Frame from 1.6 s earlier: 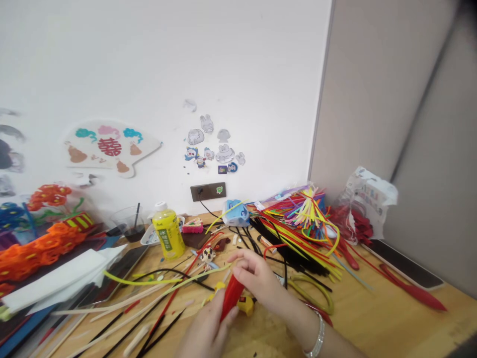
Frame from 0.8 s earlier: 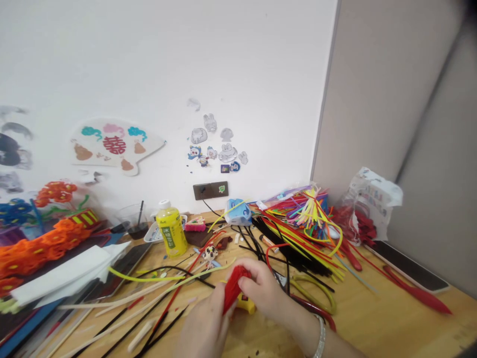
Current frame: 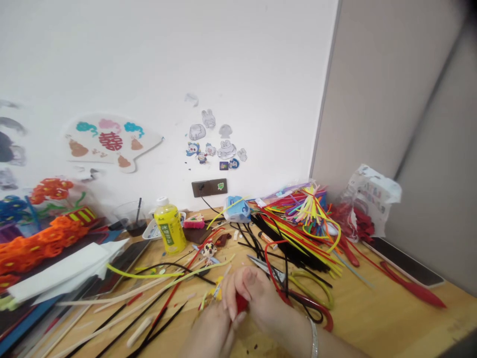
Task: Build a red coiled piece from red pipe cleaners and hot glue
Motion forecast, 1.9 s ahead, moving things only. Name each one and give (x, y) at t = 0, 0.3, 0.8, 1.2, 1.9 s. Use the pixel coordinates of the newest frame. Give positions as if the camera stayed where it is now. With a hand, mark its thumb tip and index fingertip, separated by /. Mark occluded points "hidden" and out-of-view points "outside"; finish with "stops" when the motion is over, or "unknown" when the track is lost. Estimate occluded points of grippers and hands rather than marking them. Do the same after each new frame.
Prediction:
red pipe cleaner bundle: (241, 302) (241, 304) (243, 318) (243, 309) (215, 288)
left hand: (241, 311)/(250, 304) (243, 313)/(251, 306) (240, 308)/(250, 335) unknown
right hand: (251, 270)/(248, 303) (256, 258)/(254, 294) (263, 261)/(259, 297) (263, 254)/(259, 292) (225, 275)/(214, 284)

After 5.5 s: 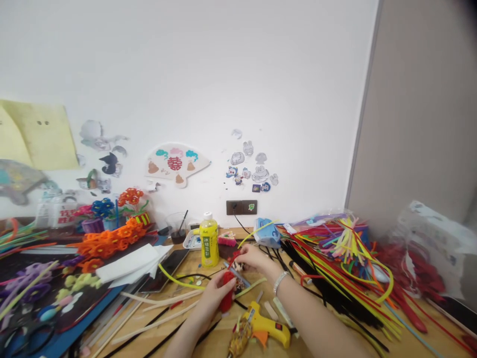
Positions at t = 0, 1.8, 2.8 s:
red pipe cleaner bundle: (227, 291) (226, 294) (228, 305)
small pipe cleaner doll head: (238, 265) (229, 270) (234, 272)
left hand: (238, 278)/(236, 277) (234, 276)/(237, 270) (234, 290)/(234, 273)
right hand: (233, 254)/(234, 252) (236, 266)/(230, 257) (238, 260)/(235, 259)

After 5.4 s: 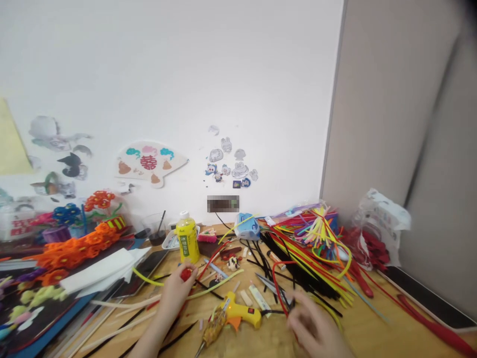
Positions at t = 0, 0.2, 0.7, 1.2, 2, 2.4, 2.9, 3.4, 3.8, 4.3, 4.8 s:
red pipe cleaner bundle: (186, 274) (190, 276) (212, 264) (221, 257) (238, 253) (238, 241) (242, 242) (241, 246) (241, 260) (237, 264) (233, 270)
long red pipe cleaner: (280, 297) (281, 302) (235, 249) (243, 239) (260, 237) (262, 225) (267, 226) (268, 231) (269, 254) (269, 259) (274, 266)
left hand: (199, 268)/(196, 272) (204, 270)/(201, 272) (233, 245)/(232, 243) (244, 249)/(242, 264) (264, 246)/(262, 267) (259, 229)/(260, 233) (263, 229)/(263, 236) (262, 238)/(263, 245) (258, 255)/(258, 267) (260, 257)/(257, 273) (265, 265)/(262, 282)
right hand: (287, 330)/(276, 312) (274, 263)/(269, 257) (241, 277)/(235, 282) (260, 234)/(251, 227) (269, 229)/(266, 232) (269, 227)/(265, 227) (274, 226)/(269, 227) (273, 230)/(271, 240) (268, 253)/(268, 260) (294, 231)/(295, 246) (293, 241)/(293, 256)

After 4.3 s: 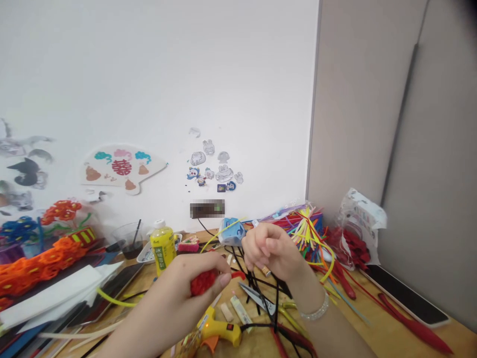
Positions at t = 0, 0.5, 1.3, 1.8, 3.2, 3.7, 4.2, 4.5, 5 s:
red pipe cleaner bundle: (203, 283) (195, 293) (197, 281) (194, 276) (199, 267) (203, 264) (212, 261) (220, 259) (214, 260)
long red pipe cleaner: (238, 275) (238, 286) (235, 277) (233, 270) (235, 259) (236, 255) (239, 245) (241, 235) (223, 337)
left hand: (230, 273)/(228, 291) (232, 284)/(229, 304) (231, 273)/(224, 296) (230, 265)/(224, 285) (232, 256)/(228, 272) (233, 253)/(230, 267) (235, 249)/(241, 251) (242, 243)/(246, 232) (235, 246)/(242, 243)
right hand: (264, 242)/(267, 258) (261, 255)/(263, 271) (239, 288)/(230, 280) (236, 282)/(229, 271) (234, 266)/(233, 268) (235, 258)/(236, 262) (241, 242)/(248, 260) (248, 229)/(242, 243) (244, 238)/(247, 255)

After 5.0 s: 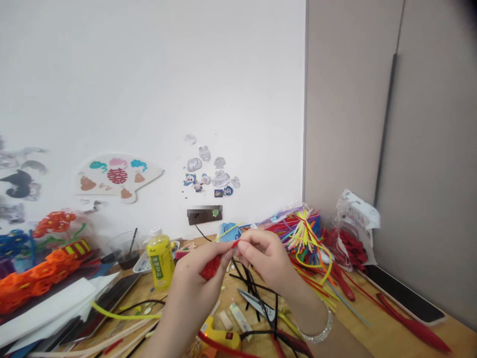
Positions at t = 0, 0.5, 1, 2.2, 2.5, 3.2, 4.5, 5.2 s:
red pipe cleaner bundle: (211, 267) (210, 275) (228, 273) (221, 277) (226, 275) hidden (220, 280) (219, 274)
long red pipe cleaner: (220, 346) (213, 329) (217, 349) (223, 340) (237, 342) (224, 345) (228, 340) (239, 333)
left hand: (231, 252)/(239, 248) (223, 261)/(233, 256) (237, 257)/(242, 243) (232, 262)/(242, 254) (235, 257)/(242, 247) (221, 263)/(239, 250) (224, 264)/(241, 240) (237, 256)/(243, 248)
right hand: (240, 244)/(244, 261) (238, 249)/(239, 269) (245, 237)/(249, 258) (243, 253)/(263, 266) (246, 239)/(258, 260) (244, 255)/(261, 265) (249, 242)/(250, 260) (245, 239)/(252, 262)

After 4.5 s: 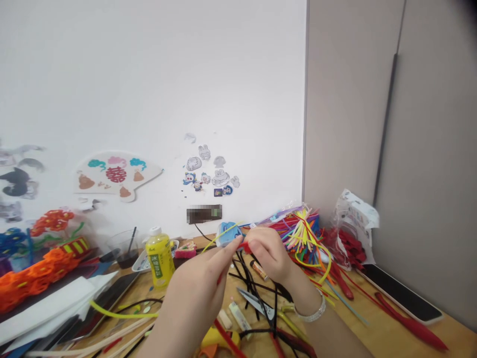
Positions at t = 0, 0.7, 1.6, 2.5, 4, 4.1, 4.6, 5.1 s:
red pipe cleaner bundle: (219, 278) (219, 272) (210, 272) (228, 270) (218, 272) (218, 272) (219, 264) (202, 261)
long red pipe cleaner: (227, 338) (238, 332) (226, 326) (270, 304) (269, 305) (276, 300) (271, 304) (216, 317)
left hand: (223, 263)/(241, 239) (236, 255)/(243, 246) (214, 258)/(234, 245) (242, 258)/(250, 236) (242, 257)/(246, 230) (239, 255)/(244, 230) (240, 250)/(245, 235) (224, 248)/(237, 238)
right hand: (249, 241)/(250, 259) (245, 238)/(252, 261) (239, 244)/(243, 257) (247, 230)/(245, 245) (249, 231)/(250, 252) (249, 232)/(249, 252) (247, 232)/(245, 250) (231, 246)/(238, 260)

